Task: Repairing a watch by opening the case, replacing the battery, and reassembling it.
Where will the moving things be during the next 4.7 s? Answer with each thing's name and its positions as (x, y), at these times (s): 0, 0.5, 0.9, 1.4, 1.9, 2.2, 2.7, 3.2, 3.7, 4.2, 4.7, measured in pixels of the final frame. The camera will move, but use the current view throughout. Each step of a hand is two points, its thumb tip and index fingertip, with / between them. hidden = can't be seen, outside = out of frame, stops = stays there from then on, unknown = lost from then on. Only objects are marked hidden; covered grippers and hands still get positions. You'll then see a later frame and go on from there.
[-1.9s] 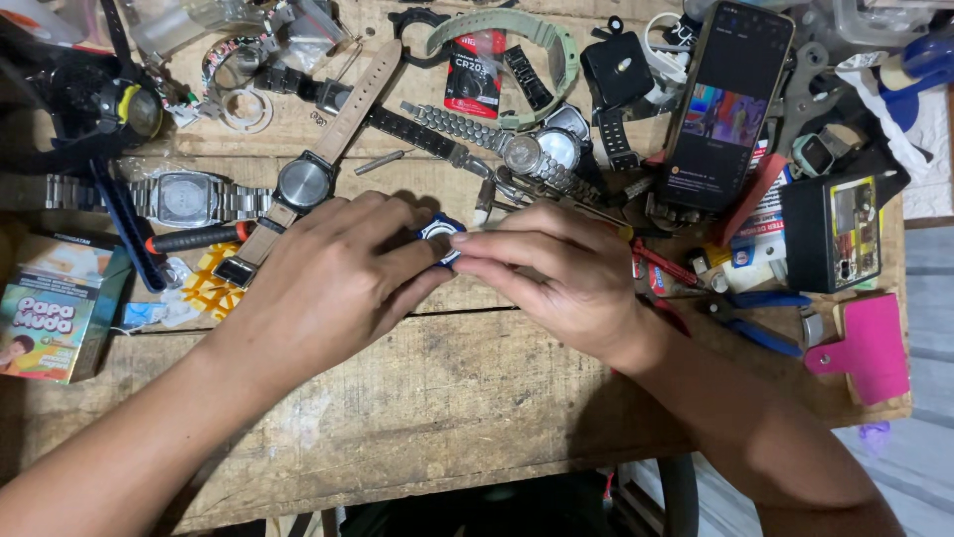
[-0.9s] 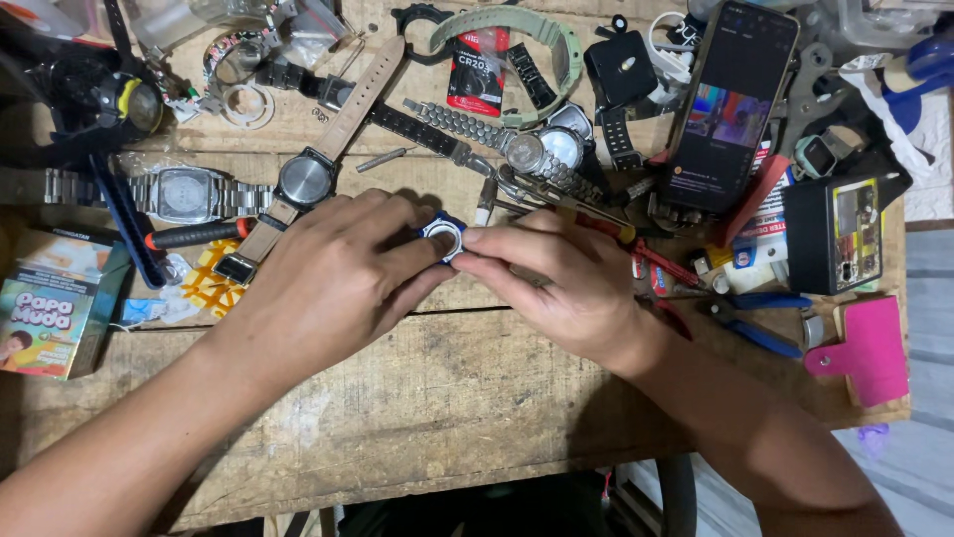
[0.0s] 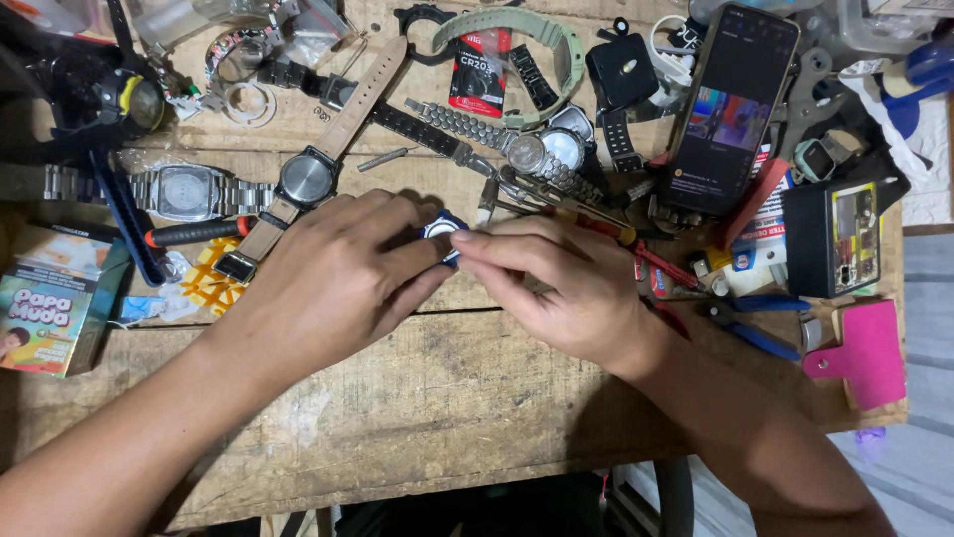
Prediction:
right hand: (462, 258)/(469, 238) (460, 263)/(475, 242) (479, 251)/(450, 232) (473, 254)/(462, 246) (471, 252)/(464, 230) (489, 241)/(475, 212) (491, 248)/(486, 215) (483, 251)/(478, 222) (466, 260)/(463, 242) (460, 279)/(466, 262) (463, 258)/(450, 233)

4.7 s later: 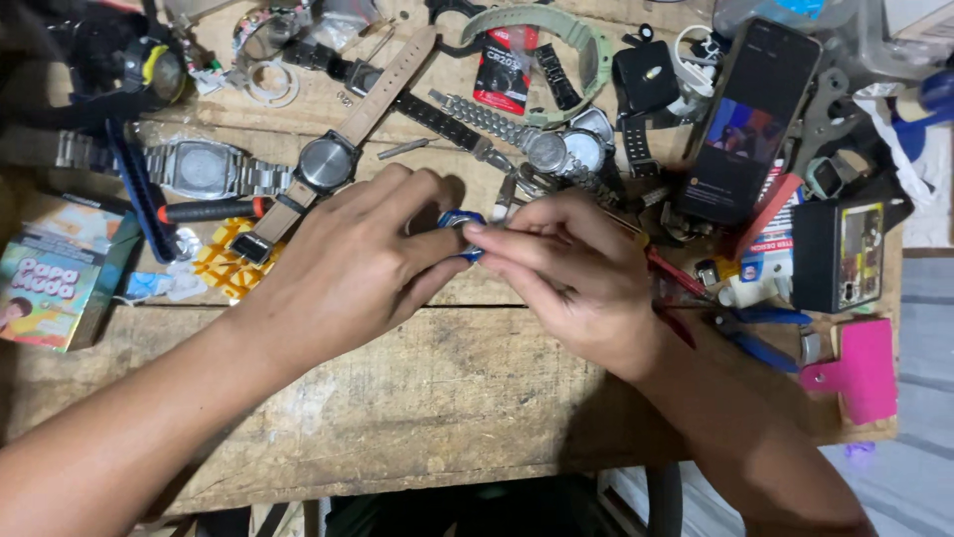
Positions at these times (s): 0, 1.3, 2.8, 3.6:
left hand: (465, 270)/(454, 250) (475, 276)/(464, 246) (485, 278)/(469, 247) (489, 284)/(483, 246)
right hand: (484, 252)/(477, 226) (480, 272)/(482, 241) (489, 259)/(503, 251) (510, 241)/(522, 231)

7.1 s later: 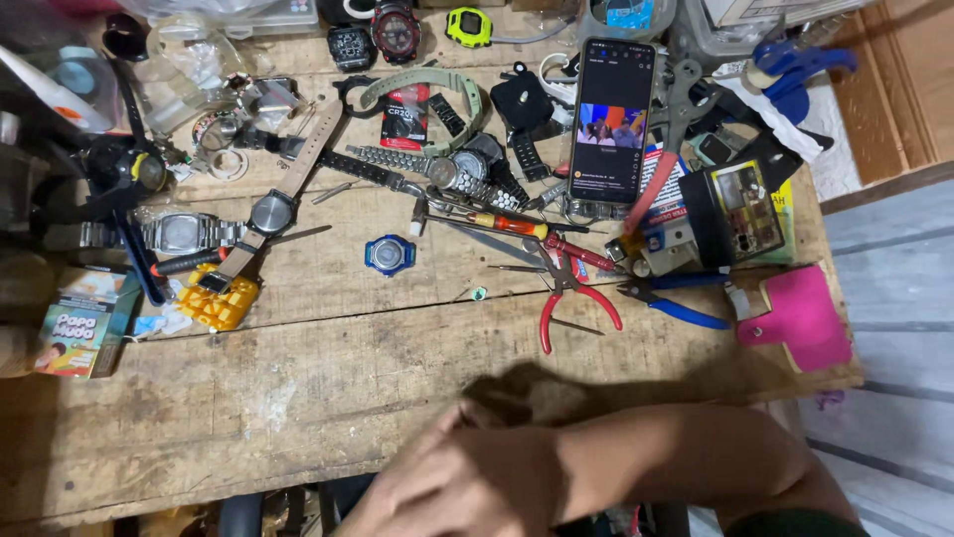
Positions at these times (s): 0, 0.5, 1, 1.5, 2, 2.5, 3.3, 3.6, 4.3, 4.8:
blue watch case: (389, 255) (389, 255) (389, 255) (362, 257) (369, 254) stops
small thin dark tool: hidden hidden hidden hidden hidden hidden hidden (408, 249) (390, 250) (377, 249)
left hand: (522, 516)/(543, 517) (564, 530)/(519, 527) (495, 428)/(444, 463) (355, 297)/(359, 240) (379, 287)/(365, 240) (365, 283)/(378, 236) (363, 278)/(374, 256) (365, 276)/(366, 261) stops

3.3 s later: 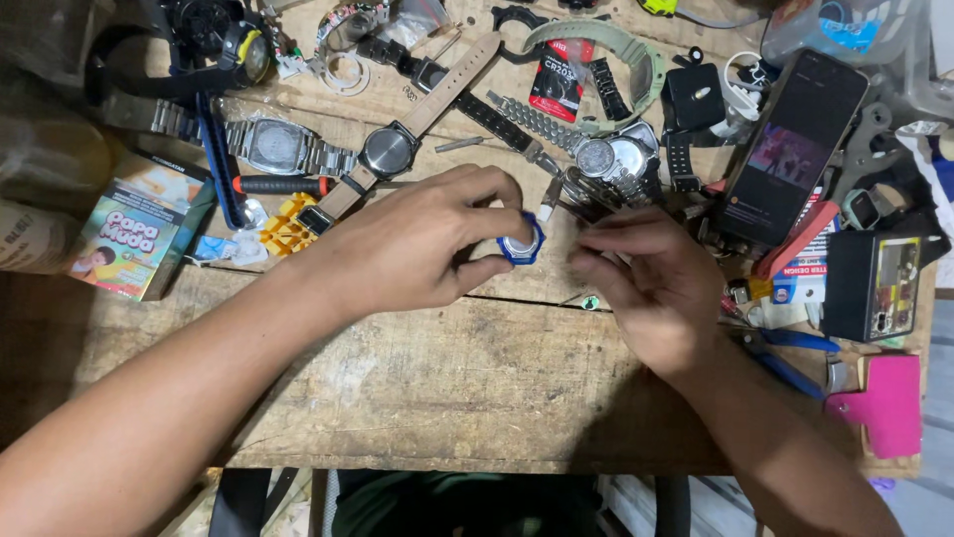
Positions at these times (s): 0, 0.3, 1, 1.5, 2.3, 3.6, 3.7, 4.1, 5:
small thin dark tool: hidden (562, 248) (552, 248) (546, 246) hidden hidden hidden hidden (569, 269)
left hand: (507, 270)/(523, 247) (510, 268)/(513, 250) (509, 269)/(512, 253) (510, 266)/(505, 251) (512, 269)/(523, 253) (521, 267)/(517, 253) (521, 266)/(523, 249) (523, 269)/(519, 256) (530, 273)/(515, 253)
right hand: (574, 266)/(595, 242) (566, 261)/(589, 234) (551, 255)/(579, 239) (550, 247)/(560, 225) (563, 250)/(550, 232) (555, 257)/(557, 239) (561, 256)/(553, 229) (595, 255)/(575, 232) (536, 268)/(554, 248)

